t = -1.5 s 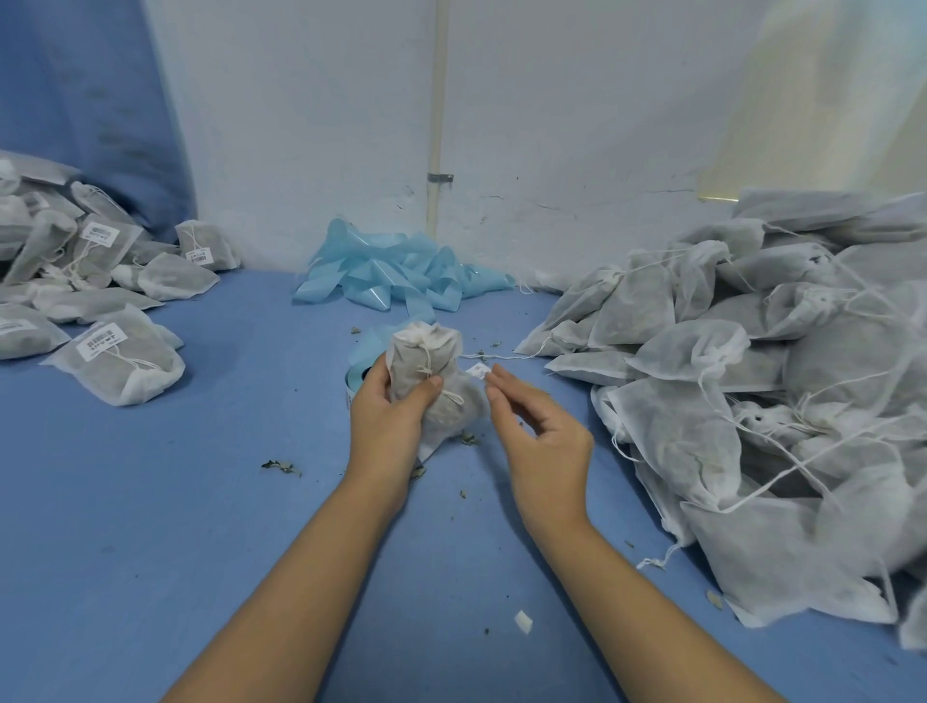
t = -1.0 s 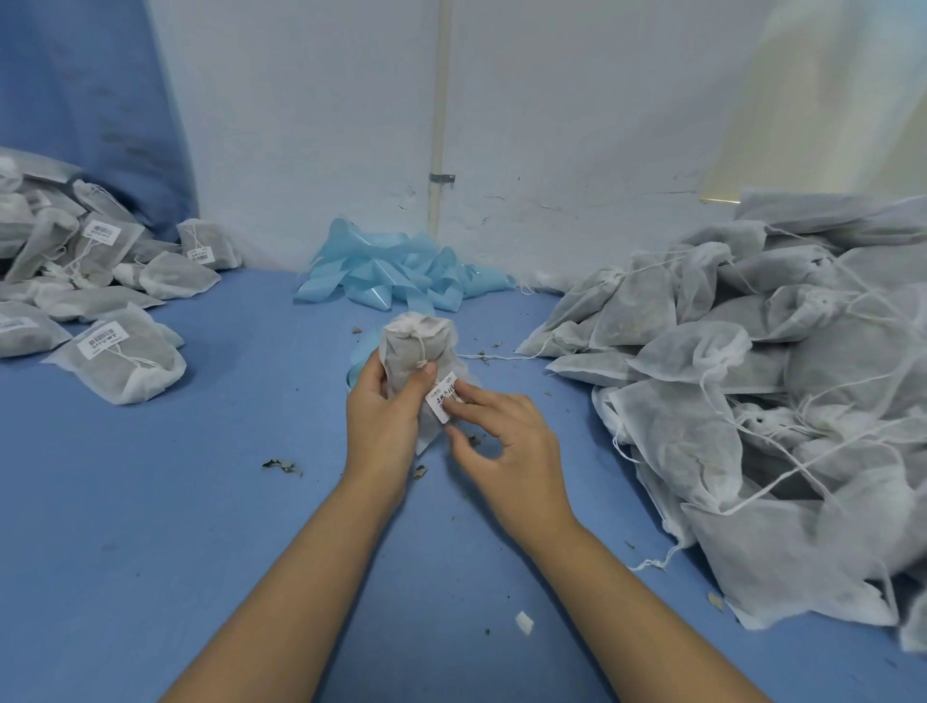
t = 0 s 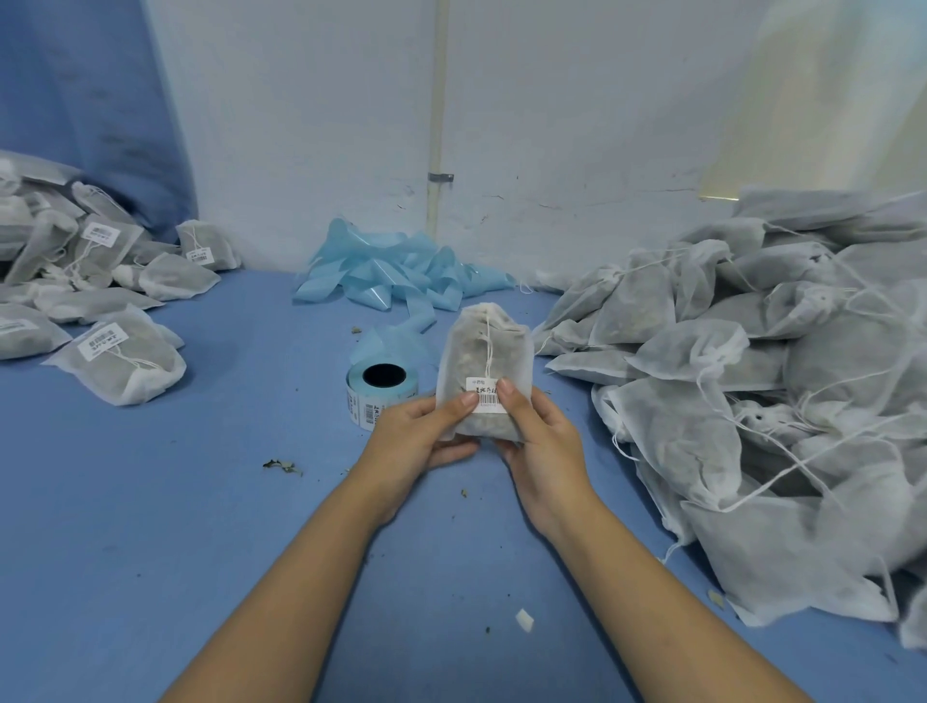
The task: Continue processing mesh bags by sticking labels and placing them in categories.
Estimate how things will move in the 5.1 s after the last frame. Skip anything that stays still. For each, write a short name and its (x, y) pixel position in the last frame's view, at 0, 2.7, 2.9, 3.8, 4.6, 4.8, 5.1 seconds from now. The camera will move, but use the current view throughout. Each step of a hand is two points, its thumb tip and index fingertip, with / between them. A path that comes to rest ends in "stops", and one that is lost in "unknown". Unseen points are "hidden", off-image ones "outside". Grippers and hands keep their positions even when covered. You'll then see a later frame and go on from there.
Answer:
white mesh drawstring bag: (691, 348) (492, 377) (490, 377) (505, 376) (541, 371) (527, 374) (514, 369)
left hand: (474, 393)/(486, 399) (476, 394)/(480, 399) (470, 385)/(477, 392) (486, 416)/(513, 393) (486, 410)/(496, 416) (474, 406)/(474, 413) (498, 406)/(496, 412)

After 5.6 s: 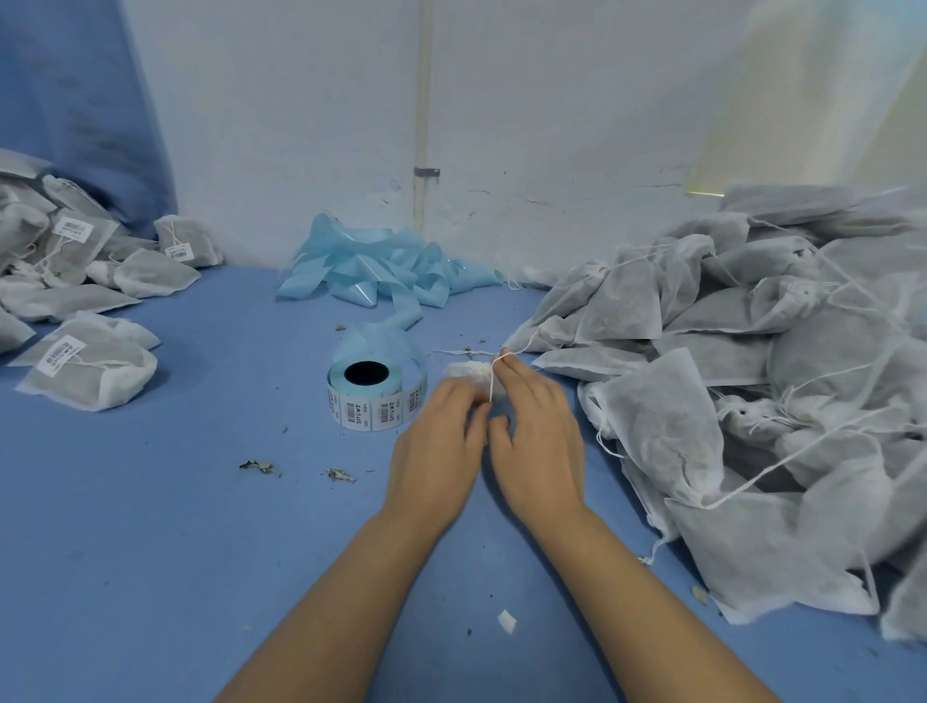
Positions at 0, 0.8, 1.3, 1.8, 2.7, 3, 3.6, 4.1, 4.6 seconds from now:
white mesh drawstring bag: (471, 377) (486, 399) (495, 388) (486, 391) (484, 399) (485, 397) (460, 375) (462, 370) (443, 369)
left hand: (484, 402)/(486, 406) (448, 381)/(454, 390) (460, 388)/(469, 393) (462, 387)/(469, 394) (468, 401)/(478, 402) (460, 422)/(470, 393) (403, 362)/(417, 355) (482, 391)/(469, 377) (447, 373)/(443, 371)
right hand: (503, 416)/(492, 357) (482, 394)/(482, 390) (473, 414)/(480, 420) (479, 399)/(473, 406) (515, 379)/(519, 378) (521, 377)/(521, 388) (489, 391)/(508, 393) (486, 394)/(501, 396) (462, 409)/(469, 411)

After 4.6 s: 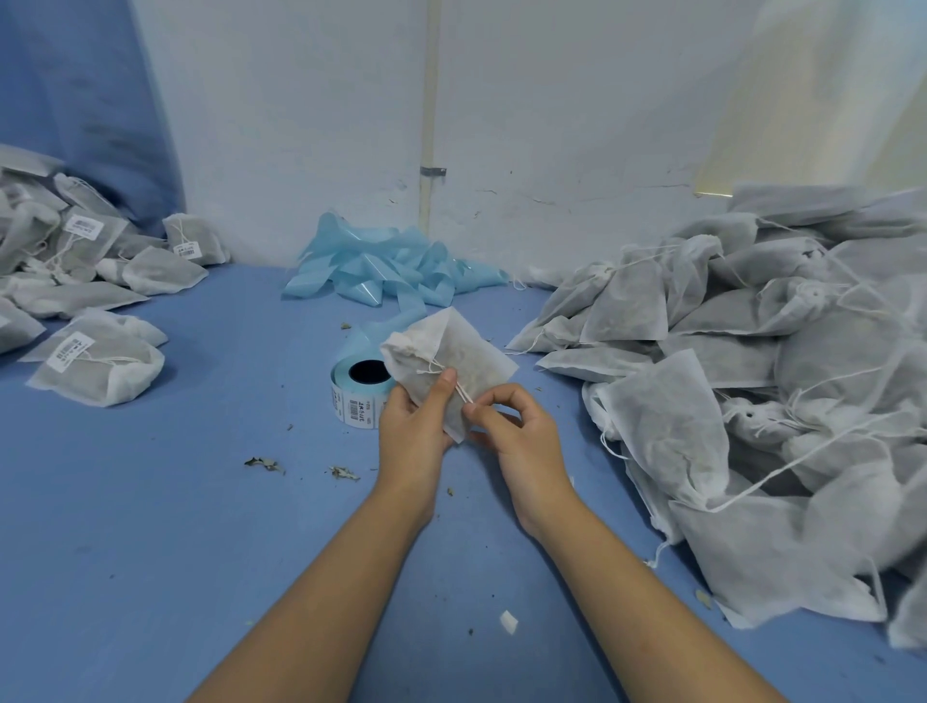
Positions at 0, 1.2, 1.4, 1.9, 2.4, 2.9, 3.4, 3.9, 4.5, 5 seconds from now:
white mesh drawstring bag: (448, 368) (434, 425) (443, 430) (442, 434) (443, 431) (436, 419) (434, 373) (422, 359) (424, 359) (485, 367)
white barcode sticker: hidden hidden hidden hidden hidden (518, 388) (516, 370) (438, 382) (435, 395) (470, 394)
left hand: (451, 373)/(447, 371) (419, 421)/(432, 413) (427, 431)/(448, 417) (429, 435)/(420, 437) (430, 431)/(438, 437) (421, 420)/(420, 420) (429, 373)/(431, 355) (432, 365)/(428, 352) (431, 358)/(431, 353) (455, 384)/(454, 356)
right hand: (466, 409)/(472, 410) (486, 405)/(480, 403) (487, 405)/(492, 378) (478, 407)/(477, 380) (495, 397)/(478, 388) (542, 383)/(534, 369) (529, 374)/(521, 368) (454, 404)/(447, 385) (441, 411)/(439, 384) (463, 412)/(497, 366)

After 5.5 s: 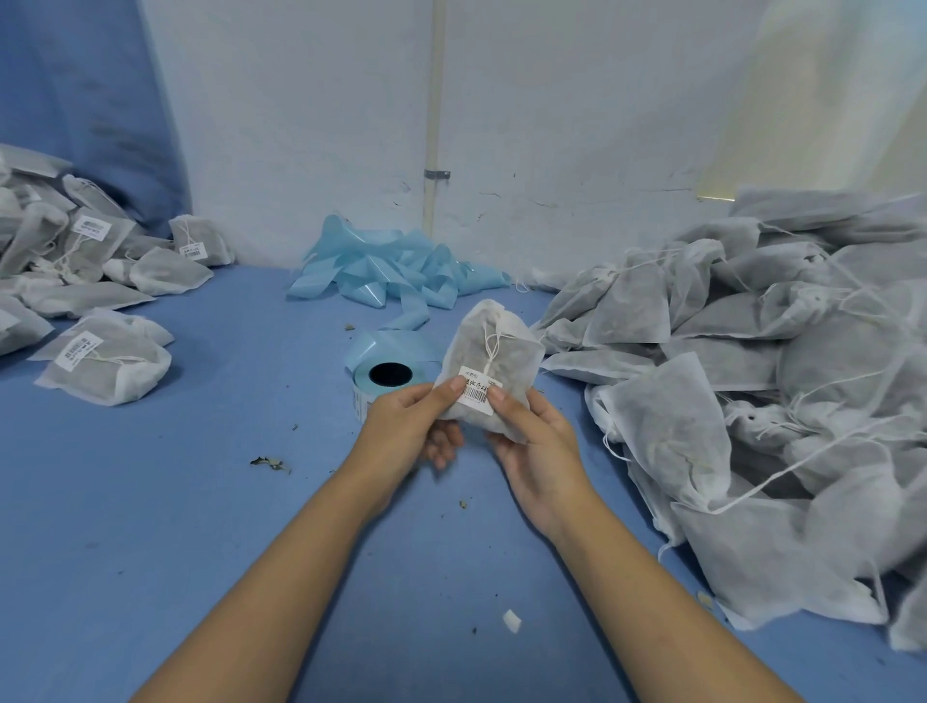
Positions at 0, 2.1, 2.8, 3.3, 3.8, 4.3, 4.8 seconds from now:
white mesh drawstring bag: (490, 368) (133, 288) stops
white mesh drawstring bag: (671, 423) (523, 357) (495, 371) (499, 380) (507, 379) (514, 377) (502, 375)
left hand: (463, 378)/(469, 405) (464, 415)/(481, 382) (469, 409)/(479, 408) (474, 409)/(477, 408) (484, 431)/(498, 406) (489, 415)/(503, 414) (464, 406)/(469, 418)
right hand: (487, 391)/(480, 377) (512, 389)/(524, 375) (477, 415)/(496, 381) (498, 402)/(482, 409) (489, 414)/(481, 415) (517, 394)/(507, 389) (507, 397)/(505, 410)

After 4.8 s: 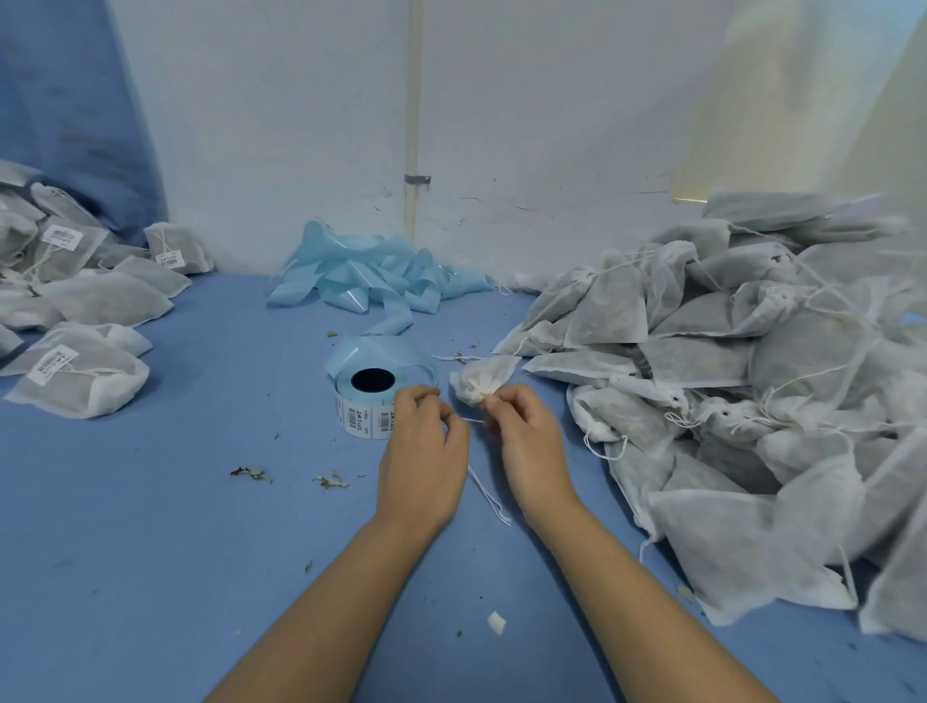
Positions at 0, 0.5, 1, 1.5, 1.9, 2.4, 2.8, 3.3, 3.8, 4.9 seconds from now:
white mesh drawstring bag: (482, 378) (453, 369) (466, 371) (474, 389) (480, 381) (484, 388) (480, 394) (481, 395) (480, 389) (456, 375)
left hand: (447, 410)/(453, 422) (469, 409)/(479, 419) (479, 413)/(494, 416) (466, 396)/(478, 408) (446, 385)/(452, 397) (460, 391)/(460, 397) (456, 390)/(458, 392) (435, 393)/(455, 404) (447, 435)/(475, 403) (431, 382)/(432, 349)
right hand: (489, 399)/(487, 413) (485, 422)/(482, 361) (501, 394)/(487, 374) (487, 392)/(489, 387) (460, 408)/(454, 409) (465, 412)/(469, 414) (489, 396)/(489, 401) (500, 394)/(498, 395) (509, 380)/(502, 390) (475, 403)/(491, 404)

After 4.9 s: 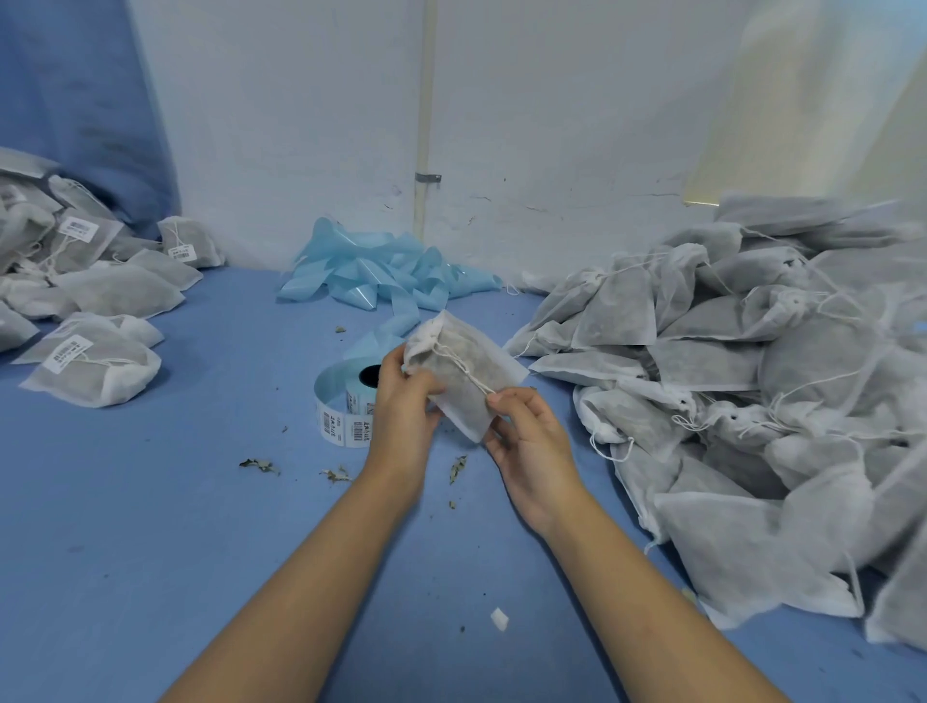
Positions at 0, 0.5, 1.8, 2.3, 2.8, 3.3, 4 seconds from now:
white mesh drawstring bag: (463, 373) (433, 373) (443, 439) (437, 443) (435, 442) (431, 436) (431, 376)
white barcode sticker: hidden hidden hidden hidden hidden (508, 398) (459, 369)
left hand: (438, 379)/(440, 346) (433, 361)/(427, 345) (436, 422)/(450, 404) (431, 431)/(416, 433) (430, 428)/(418, 433) (425, 421)/(407, 425) (441, 365)/(435, 347)
right hand: (482, 401)/(498, 402) (470, 408)/(480, 413) (500, 408)/(494, 405) (512, 404)/(510, 378) (478, 408)/(469, 399) (526, 393)/(517, 383) (476, 394)/(466, 377)

